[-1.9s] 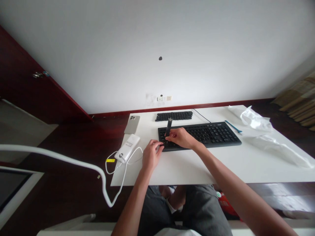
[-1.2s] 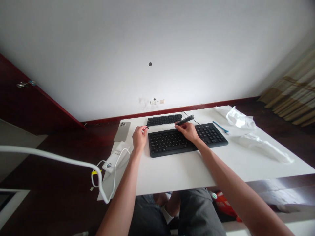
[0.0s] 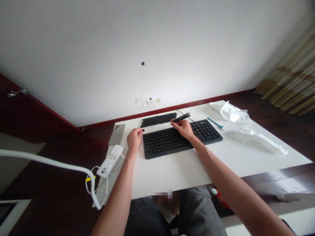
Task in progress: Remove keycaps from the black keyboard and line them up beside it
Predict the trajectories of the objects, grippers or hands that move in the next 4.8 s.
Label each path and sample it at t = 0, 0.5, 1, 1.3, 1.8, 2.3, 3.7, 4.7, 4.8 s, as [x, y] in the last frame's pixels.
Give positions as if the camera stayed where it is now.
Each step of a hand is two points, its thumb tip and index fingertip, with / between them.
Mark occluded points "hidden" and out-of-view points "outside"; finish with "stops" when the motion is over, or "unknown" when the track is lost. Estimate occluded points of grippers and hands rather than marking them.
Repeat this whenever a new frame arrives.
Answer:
black pry tool: [181, 118] [181, 118] [181, 117] [181, 118] [181, 118] [180, 120] [161, 137] [154, 137] [154, 138]
left hand: [141, 132]/[142, 130] [143, 130]/[144, 129] [143, 129]/[144, 129] [143, 130]/[143, 129] [143, 129]/[144, 129] [148, 133]/[148, 130] [154, 160]/[154, 154] [153, 163]/[154, 153] [153, 163]/[154, 153]
right hand: [171, 123]/[171, 122] [171, 122]/[171, 122] [171, 122]/[171, 122] [171, 122]/[171, 122] [171, 123]/[171, 122] [170, 124]/[169, 122] [154, 145]/[153, 146] [150, 146]/[149, 146] [150, 146]/[149, 145]

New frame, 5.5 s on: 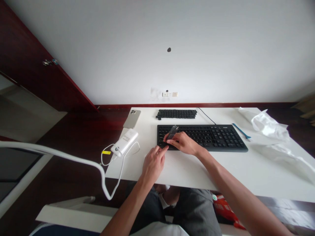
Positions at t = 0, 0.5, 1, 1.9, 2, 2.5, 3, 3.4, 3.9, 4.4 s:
black pry tool: [172, 133] [165, 132] [163, 133] [178, 134] [177, 134] [200, 116] [202, 117] stops
black keycap: hidden hidden hidden hidden hidden [162, 148] [166, 147] [169, 162] [166, 161] [171, 137]
left hand: [162, 153]/[169, 146] [162, 153]/[167, 145] [163, 154]/[167, 145] [163, 154]/[167, 144] [163, 154]/[167, 145] [162, 151]/[163, 141] [163, 145]/[165, 144] [167, 157]/[167, 148] [167, 162]/[170, 162] [170, 141]/[172, 135]
right hand: [167, 141]/[164, 142] [162, 141]/[162, 142] [160, 142]/[161, 143] [171, 142]/[166, 140] [171, 141]/[167, 139] [191, 121]/[188, 121] [195, 120]/[190, 122] stops

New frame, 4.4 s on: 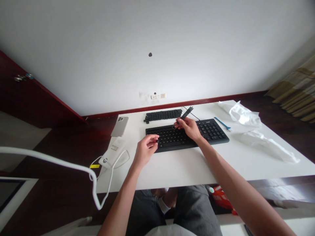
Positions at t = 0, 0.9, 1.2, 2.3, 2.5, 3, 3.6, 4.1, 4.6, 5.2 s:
black keycap: [157, 140] [155, 124] [155, 124] [154, 124] [154, 124] [153, 124] [154, 124] [149, 123] stops
left hand: [157, 144]/[158, 138] [155, 124]/[156, 124] [154, 124]/[157, 124] [153, 122]/[155, 122] [153, 122]/[154, 122] [154, 124]/[155, 123] [154, 124]/[155, 123] [153, 123]/[153, 123] stops

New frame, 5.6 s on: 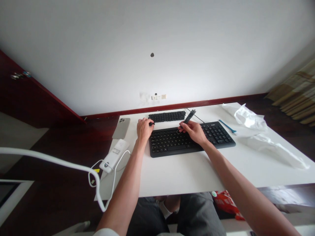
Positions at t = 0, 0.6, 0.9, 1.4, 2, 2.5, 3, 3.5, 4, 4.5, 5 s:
black pry tool: [188, 117] [189, 117] [189, 117] [189, 117] [189, 118] [189, 118] [179, 127] [171, 133] [169, 134] [164, 141] [168, 139]
left hand: [153, 124]/[154, 123] [149, 126]/[150, 123] [149, 126]/[150, 123] [153, 125]/[155, 123] [152, 125]/[153, 123] [155, 124]/[156, 123] [163, 159]/[161, 148] [162, 157]/[162, 149] [162, 158]/[163, 150] [160, 158]/[164, 154] [160, 158]/[164, 150]
right hand: [182, 123]/[180, 125] [182, 123]/[180, 125] [182, 123]/[180, 125] [182, 123]/[180, 125] [182, 123]/[180, 125] [182, 124]/[179, 125] [171, 135]/[169, 133] [165, 143]/[164, 140] [163, 144]/[162, 141] [161, 152]/[159, 149] [163, 149]/[160, 148]

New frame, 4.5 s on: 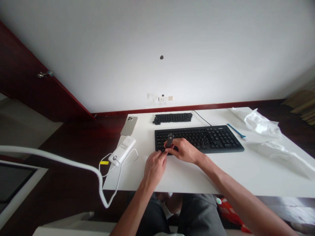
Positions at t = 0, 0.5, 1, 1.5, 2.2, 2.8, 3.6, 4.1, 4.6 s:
black pry tool: [170, 140] [173, 138] [178, 135] [191, 123] stops
black keycap: hidden hidden [168, 148] [166, 149] [166, 125] [164, 124] [162, 123] [161, 123] [160, 122]
left hand: [164, 156]/[168, 153] [165, 156]/[169, 149] [166, 156]/[169, 149] [166, 151]/[166, 147] [166, 125]/[166, 124] [163, 126]/[163, 124] [162, 125]/[162, 124] stops
right hand: [166, 150]/[164, 148] [169, 147]/[165, 147] [173, 142]/[170, 142] [183, 129]/[181, 128] stops

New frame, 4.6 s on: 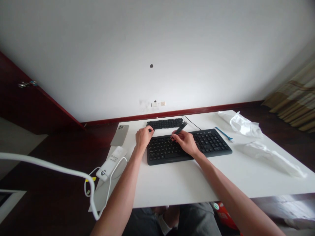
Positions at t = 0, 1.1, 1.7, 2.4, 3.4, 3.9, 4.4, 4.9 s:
black pry tool: [180, 128] [181, 128] [173, 135] [170, 138] [165, 144] [166, 146] [171, 141] [175, 134]
left hand: [153, 131]/[152, 131] [158, 136]/[158, 133] [165, 164]/[164, 155] [165, 164]/[164, 156] [164, 171]/[165, 157] stops
right hand: [173, 134]/[172, 135] [173, 134]/[173, 135] [168, 144]/[166, 142] [165, 149]/[164, 147] [162, 155]/[161, 154] [164, 156]/[162, 156] [167, 152]/[165, 153] [169, 143]/[167, 142]

